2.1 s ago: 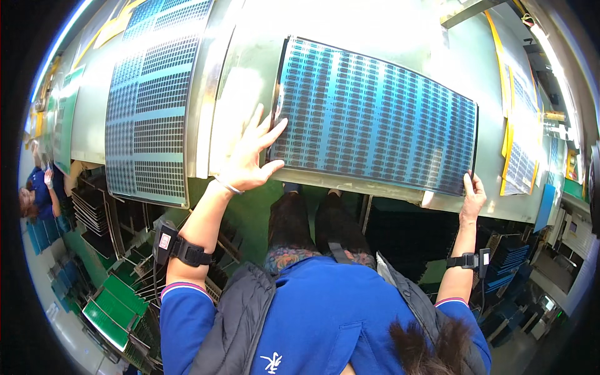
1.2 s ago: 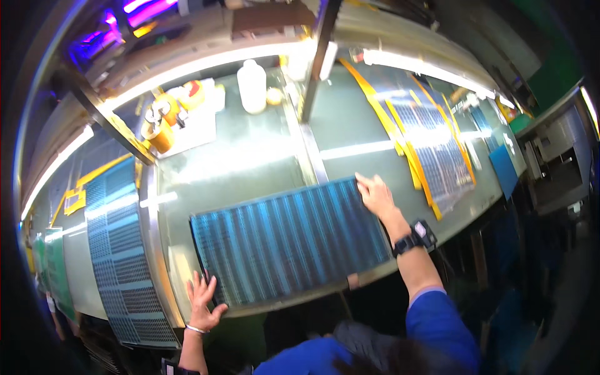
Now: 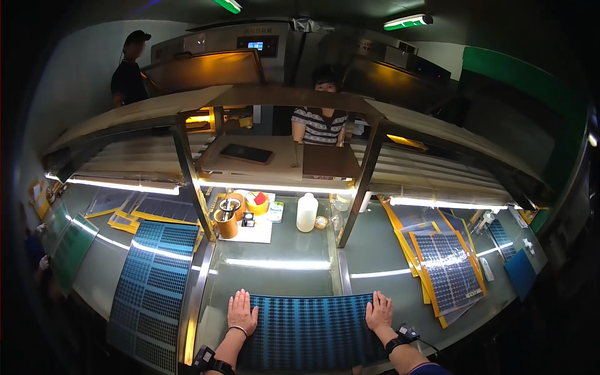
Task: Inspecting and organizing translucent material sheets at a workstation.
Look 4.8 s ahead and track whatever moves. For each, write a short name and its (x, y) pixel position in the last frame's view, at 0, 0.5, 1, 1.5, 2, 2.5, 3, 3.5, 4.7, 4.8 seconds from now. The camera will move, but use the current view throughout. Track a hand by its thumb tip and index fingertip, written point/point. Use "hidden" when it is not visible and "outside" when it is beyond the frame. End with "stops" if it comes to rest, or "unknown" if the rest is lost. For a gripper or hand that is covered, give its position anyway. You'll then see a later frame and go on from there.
blue panel with black striped-pattern film: (311, 330) (311, 330) (311, 330) (311, 330) (309, 344) (303, 351) (294, 339) (331, 145) hidden hidden
left hand: (257, 307)/(246, 292) (255, 307)/(244, 291) (256, 305)/(240, 288) (239, 324)/(224, 309) outside/(237, 360) (226, 367)/(227, 370) (201, 347)/(208, 352) (159, 361)/(164, 359) (177, 333)/(158, 320) (184, 330)/(166, 316)
right hand: (369, 304)/(376, 292) (383, 358)/(392, 332) (349, 346)/(342, 331) (384, 332)/(388, 317) (383, 374)/(389, 355) (387, 367)/(378, 360) (396, 327)/(391, 328) (448, 210)/(452, 206) (348, 367)/(353, 356) (343, 373)/(348, 363)

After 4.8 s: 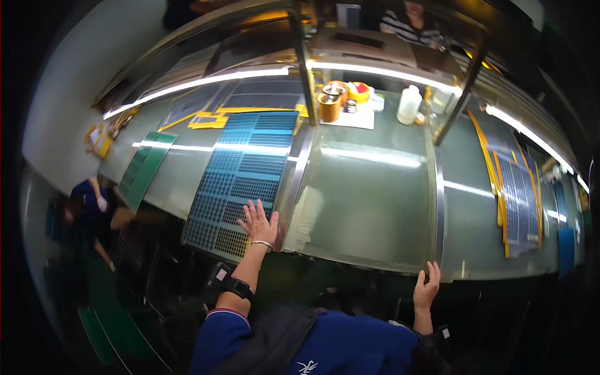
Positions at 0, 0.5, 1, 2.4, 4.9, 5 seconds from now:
plain blue panel: hidden hidden hidden (474, 336) (377, 215) (385, 218)
left hand: (275, 216)/(255, 203) (328, 209)/(326, 190) (394, 228)/(391, 213) (407, 249)/(404, 234) (164, 237)/(160, 224) (268, 235)/(256, 209)
right hand: (422, 272)/(429, 262) (370, 348)/(377, 342) (404, 344)/(405, 340) (487, 326)/(491, 329) (391, 244)/(380, 247) (409, 252)/(398, 254)

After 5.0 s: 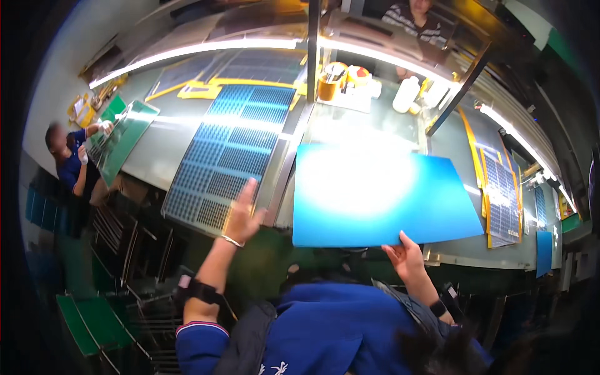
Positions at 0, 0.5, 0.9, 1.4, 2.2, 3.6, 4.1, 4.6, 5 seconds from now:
plain blue panel: (380, 197) (390, 181) (383, 182) stops
left hand: (262, 207)/(251, 178) (300, 174)/(295, 184) (310, 173)/(306, 179) unknown
right hand: (403, 231)/(392, 233) (436, 221)/(448, 200) (397, 235)/(403, 220) (526, 119)/(522, 92) (532, 125)/(525, 98) unknown

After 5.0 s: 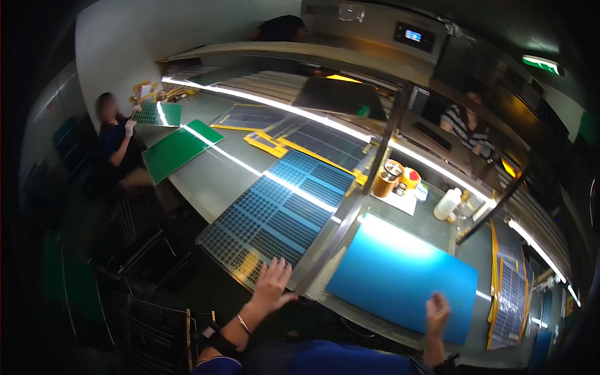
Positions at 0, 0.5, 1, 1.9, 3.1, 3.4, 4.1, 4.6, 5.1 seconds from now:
translucent film with black grid and circle pattern: (279, 216) (279, 216) (276, 221) (270, 182) (314, 292) (360, 288) (410, 282) stops
left hand: (295, 289)/(289, 265) (270, 307)/(274, 296) (271, 307)/(274, 300) (294, 257)/(291, 244) (215, 282)/(221, 272) (267, 276)/(269, 260) (326, 289)/(344, 273) stops
right hand: (432, 298)/(435, 290) (317, 247)/(313, 237) (312, 250)/(309, 236) (291, 177)/(282, 174) (368, 356)/(361, 359) (412, 346)/(409, 344) (460, 339)/(460, 337) stops

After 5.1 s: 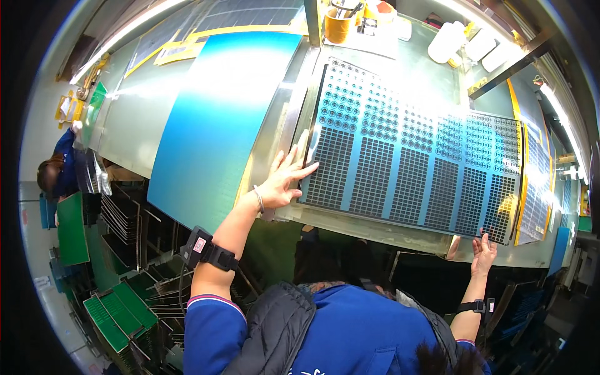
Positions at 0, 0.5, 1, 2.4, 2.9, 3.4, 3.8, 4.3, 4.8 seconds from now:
translucent film with black grid and circle pattern: (414, 159) (415, 158) (416, 157) (415, 158) (414, 158) (412, 172) (403, 165) (405, 164) (398, 165)
left hand: (298, 195)/(318, 165) (299, 195)/(319, 166) (301, 196)/(319, 166) (303, 194)/(318, 164) (300, 196)/(319, 165) (290, 198)/(308, 167) (285, 200)/(304, 170) unknown
right hand: (487, 234)/(487, 230) (487, 235)/(487, 231) (493, 235)/(494, 229) (492, 237)/(493, 232) (492, 239)/(493, 233) (504, 244)/(506, 226) (503, 167)/(500, 157) (494, 148)/(495, 141) (494, 149)/(494, 143)

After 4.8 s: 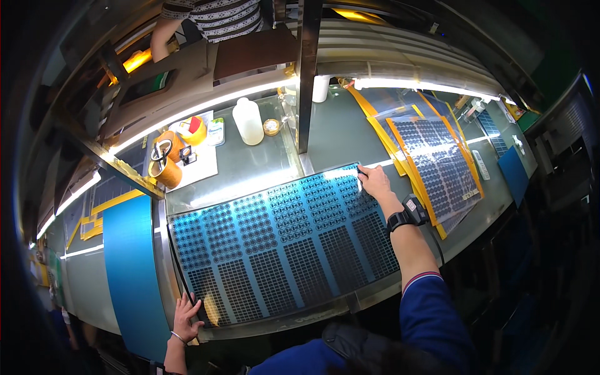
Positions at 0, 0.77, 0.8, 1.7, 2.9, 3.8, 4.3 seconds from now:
left hand: (203, 327)/(201, 303) (211, 313)/(201, 296) (213, 307)/(201, 292) (178, 231)/(172, 221) (205, 279)/(184, 269) (200, 298)/(199, 296) (202, 292)/(200, 291)
right hand: (360, 175)/(360, 167) (358, 178)/(364, 165) (358, 178)/(364, 165) (397, 269)/(402, 240) (372, 212)/(378, 193) (349, 186)/(355, 173) (296, 299)/(290, 281)

